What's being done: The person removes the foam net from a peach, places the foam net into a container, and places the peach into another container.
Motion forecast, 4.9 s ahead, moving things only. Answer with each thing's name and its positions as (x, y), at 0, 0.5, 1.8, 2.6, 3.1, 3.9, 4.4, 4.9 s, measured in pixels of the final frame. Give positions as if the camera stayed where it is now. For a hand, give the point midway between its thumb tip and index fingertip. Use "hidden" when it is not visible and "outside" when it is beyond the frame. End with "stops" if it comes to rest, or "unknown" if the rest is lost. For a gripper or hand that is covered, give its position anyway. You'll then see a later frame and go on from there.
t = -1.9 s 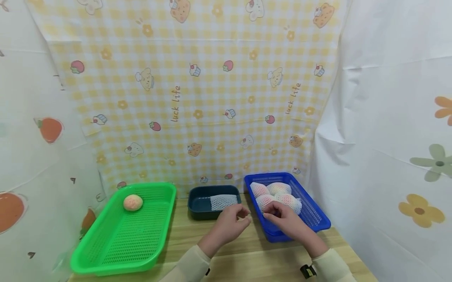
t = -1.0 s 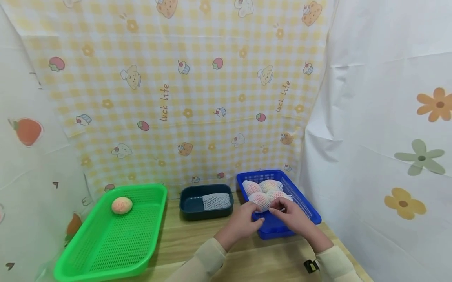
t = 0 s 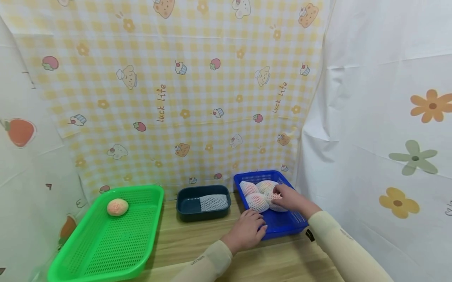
yellow-pink peach: (277, 200) (277, 200) (276, 201) (275, 189) (274, 189) (246, 196) (225, 205) (208, 211)
white foam net: (278, 201) (278, 201) (277, 204) (275, 190) (274, 190) (246, 197) (224, 206) (208, 212)
left hand: (265, 227) (264, 228) (264, 230) (264, 230) (264, 228) (222, 216) (199, 216) (185, 215)
right hand: (271, 199) (271, 199) (271, 200) (276, 190) (273, 190) (244, 197) (221, 206) (207, 213)

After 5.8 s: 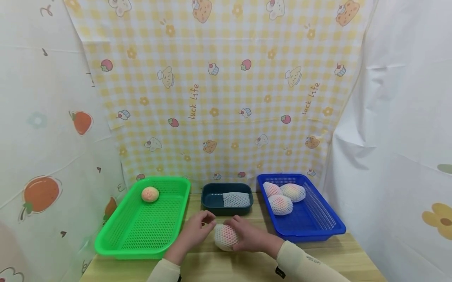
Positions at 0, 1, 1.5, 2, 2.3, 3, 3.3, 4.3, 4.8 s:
yellow-pink peach: (226, 237) (227, 240) (230, 240) (230, 240) (228, 240) (230, 228) (233, 218) stops
white foam net: (225, 237) (227, 240) (230, 240) (230, 240) (228, 240) (230, 228) (232, 218) stops
left hand: (214, 222) (215, 223) (215, 227) (215, 228) (216, 228) (211, 223) (211, 221) (220, 218) (225, 219)
right hand: (225, 239) (226, 235) (233, 226) (230, 233) (226, 238) (229, 229) (230, 218) stops

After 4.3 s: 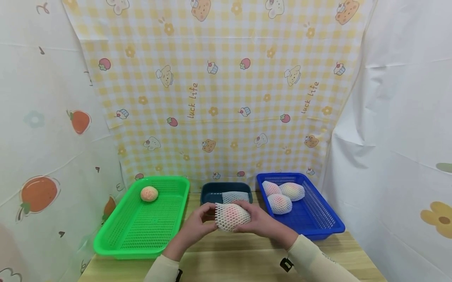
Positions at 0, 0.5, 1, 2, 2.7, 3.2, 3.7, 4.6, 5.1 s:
yellow-pink peach: (232, 217) (231, 216) (230, 216) (226, 215) (221, 217) (220, 218) (219, 217) (215, 216) (214, 215)
white foam net: (231, 217) (230, 216) (229, 216) (229, 215) (232, 215) (233, 217) (238, 213) (230, 186) (228, 183)
right hand: (228, 217) (227, 218) (226, 218) (227, 216) (232, 219) (234, 222) (237, 218) (234, 188) (231, 184)

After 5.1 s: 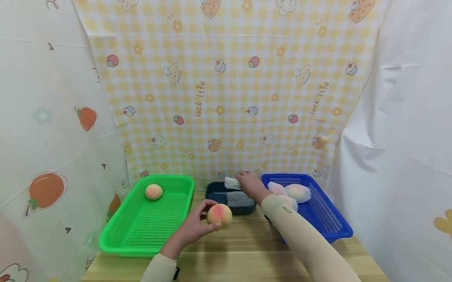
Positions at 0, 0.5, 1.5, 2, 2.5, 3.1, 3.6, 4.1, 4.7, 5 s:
yellow-pink peach: (220, 216) (221, 216) (220, 216) (218, 215) (219, 215) (219, 215) (221, 221) (218, 219) (203, 209) (190, 200)
white foam net: (233, 183) (232, 196) (233, 199) (233, 199) (234, 198) (240, 199) stops
left hand: (217, 216) (218, 215) (217, 216) (215, 215) (217, 214) (217, 215) (219, 222) (217, 219) (200, 208) (187, 200)
right hand: (236, 184) (234, 200) (235, 203) (236, 204) (235, 199) (236, 204) (241, 219) (240, 223) (242, 226) (242, 228)

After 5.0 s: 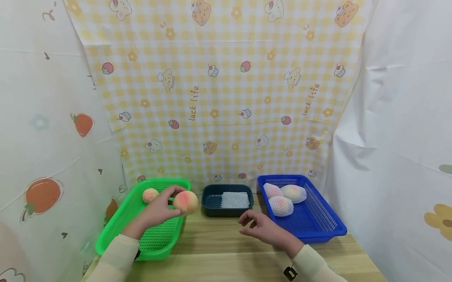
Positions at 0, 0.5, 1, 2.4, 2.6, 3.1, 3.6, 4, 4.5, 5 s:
yellow-pink peach: (186, 202) (173, 194) (163, 185) (161, 181) (162, 183) (165, 190) (167, 193) stops
left hand: (183, 202) (169, 193) (159, 184) (156, 179) (157, 181) (160, 187) (163, 192) (163, 196) (163, 195) (181, 183)
right hand: (237, 228) (237, 231) (238, 232) (239, 234) (240, 235) (240, 236) (241, 238) (241, 238) (241, 238) (239, 235)

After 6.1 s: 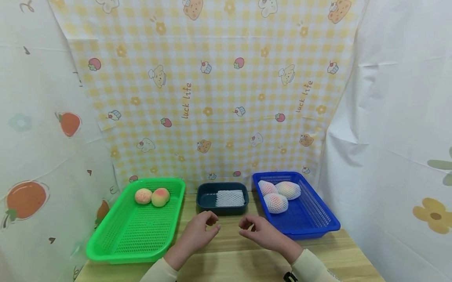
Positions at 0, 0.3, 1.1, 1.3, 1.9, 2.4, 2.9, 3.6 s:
left hand: (217, 227) (221, 227) (250, 224) (259, 223) (276, 224) (286, 223) stops
right hand: (236, 231) (243, 226) (267, 221) (273, 219) (280, 215) (281, 207) (276, 195) (266, 200)

